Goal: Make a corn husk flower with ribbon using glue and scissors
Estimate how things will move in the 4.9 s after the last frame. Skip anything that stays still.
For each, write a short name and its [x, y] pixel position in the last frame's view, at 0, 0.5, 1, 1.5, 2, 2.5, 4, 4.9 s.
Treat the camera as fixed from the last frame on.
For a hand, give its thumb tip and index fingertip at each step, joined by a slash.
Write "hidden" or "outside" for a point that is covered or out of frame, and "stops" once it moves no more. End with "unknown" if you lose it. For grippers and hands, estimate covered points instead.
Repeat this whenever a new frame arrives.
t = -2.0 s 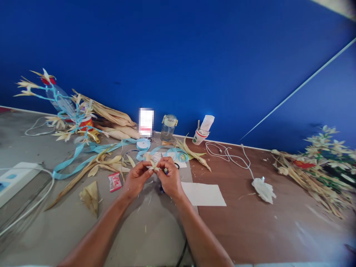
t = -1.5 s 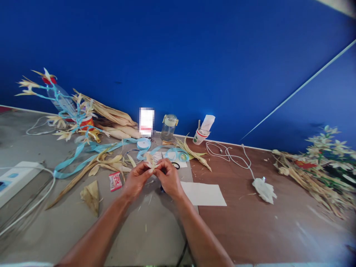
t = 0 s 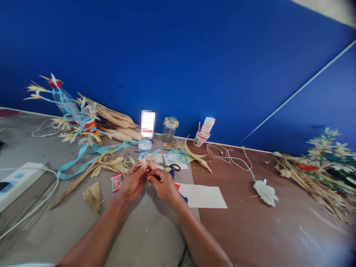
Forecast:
left hand: [147, 166]/[145, 167] [151, 166]/[151, 164] [135, 158]/[137, 160] [154, 168]/[154, 168] [144, 162]/[143, 158] [148, 165]/[150, 159] [135, 165]/[135, 158] [135, 165]/[136, 159]
right hand: [149, 177]/[146, 179] [158, 167]/[155, 168] [178, 157]/[175, 156] [156, 171]/[150, 173] [173, 160]/[170, 160] [159, 165]/[156, 164] [131, 142]/[130, 144] [128, 144]/[129, 146]

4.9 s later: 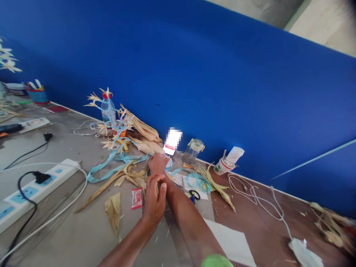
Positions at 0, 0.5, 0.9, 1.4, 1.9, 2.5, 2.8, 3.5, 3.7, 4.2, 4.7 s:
small corn husk flower: hidden [153, 175] [162, 183] [170, 183] [171, 183] [171, 185] [171, 185] [164, 177] [168, 180] [172, 178] [170, 178]
short light blue ribbon piece: [196, 183] [196, 183] [196, 183] [196, 183] [196, 183] [196, 183] [196, 183] [196, 183] [196, 183] [196, 183] [186, 177]
right hand: [153, 157]/[152, 159] [154, 170]/[152, 175] [163, 180]/[162, 181] [170, 165]/[171, 169] [169, 157]/[167, 159] [168, 158]/[165, 160] [167, 158]/[165, 160] [163, 171]/[163, 174] [168, 178]/[168, 178] [205, 191]/[203, 190] [196, 182]/[197, 182]

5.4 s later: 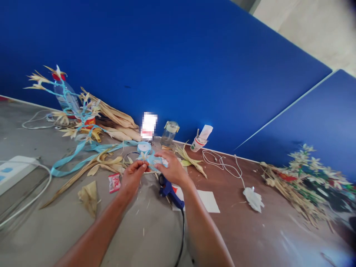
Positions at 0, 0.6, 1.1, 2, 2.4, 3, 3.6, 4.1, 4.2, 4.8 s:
small corn husk flower: [144, 159] [147, 159] [147, 159] [150, 161] [153, 160] [154, 161] [150, 161] [147, 159] stops
short light blue ribbon piece: [157, 161] [157, 171] [155, 171] [153, 168] [155, 171] [154, 171] [154, 170] [153, 162] [153, 164] [153, 160]
left hand: [148, 164]/[148, 164] [152, 168]/[151, 168] [151, 166]/[151, 168] [152, 166]/[149, 159] [153, 170]/[151, 166] [152, 170]/[150, 166] [146, 167]/[145, 160] [151, 165]/[149, 165] [152, 166]/[152, 165] [147, 162]/[147, 163]
right hand: [157, 163]/[154, 157] [150, 163]/[153, 163] [150, 161]/[151, 161] [156, 160]/[154, 157] [156, 162]/[153, 153] [154, 165]/[157, 165] [155, 165]/[156, 163] [156, 168]/[150, 166] [156, 168]/[150, 164] [158, 170]/[152, 169]

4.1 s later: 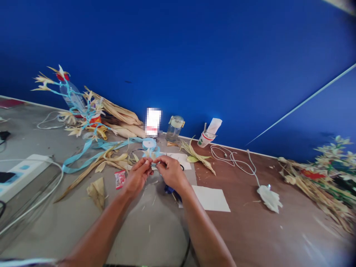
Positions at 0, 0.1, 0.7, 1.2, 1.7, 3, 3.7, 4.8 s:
small corn husk flower: [150, 156] [152, 159] [149, 159] [149, 159] [141, 158] [143, 162] [138, 159] [155, 158]
left hand: [153, 162]/[152, 162] [155, 163]/[155, 162] [149, 159]/[150, 160] [155, 163]/[152, 169] [151, 160]/[148, 168] [157, 165]/[154, 170] [153, 162]/[150, 167] [154, 163]/[152, 159]
right hand: [159, 166]/[153, 164] [159, 166]/[153, 161] [161, 167]/[155, 166] [158, 167]/[154, 165] [155, 162]/[155, 167] [157, 160]/[156, 163] [154, 165]/[153, 167] [160, 158]/[158, 161]

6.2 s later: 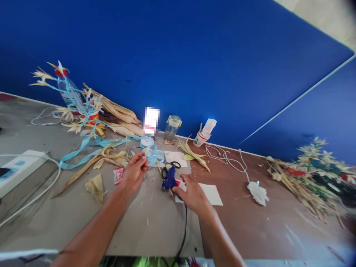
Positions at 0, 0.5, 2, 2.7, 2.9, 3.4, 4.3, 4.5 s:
dark blue hot glue gun: [171, 181] [171, 181] [167, 165] [165, 168] stops
right hand: [175, 185]/[178, 175] [174, 191]/[173, 180] [160, 174]/[161, 175] [158, 176]/[161, 178] stops

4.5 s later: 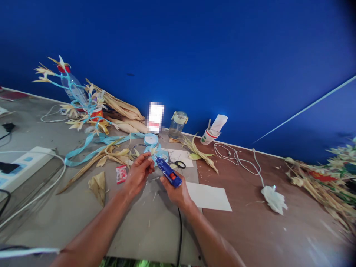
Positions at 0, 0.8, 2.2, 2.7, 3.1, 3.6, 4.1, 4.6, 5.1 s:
small corn husk flower: [154, 152] [153, 152] [154, 154] [152, 152] [152, 151] [156, 155] [159, 158] [158, 160] [156, 158]
dark blue hot glue gun: [169, 172] [170, 173] [169, 174] [173, 172] [181, 175] [170, 182] stops
left hand: [154, 158]/[152, 155] [154, 159]/[152, 155] [154, 159]/[152, 156] [153, 159]/[150, 155] [153, 159]/[151, 156] [157, 162]/[155, 158] [160, 163]/[159, 160] [157, 165]/[158, 159] [156, 167]/[161, 162]
right hand: [161, 177]/[165, 182] [162, 178]/[167, 181] [162, 179]/[164, 177] [168, 177]/[170, 172] [184, 184]/[185, 178] [172, 164]/[167, 159] [160, 163]/[162, 162] [160, 163]/[162, 163] [159, 158]/[161, 164]

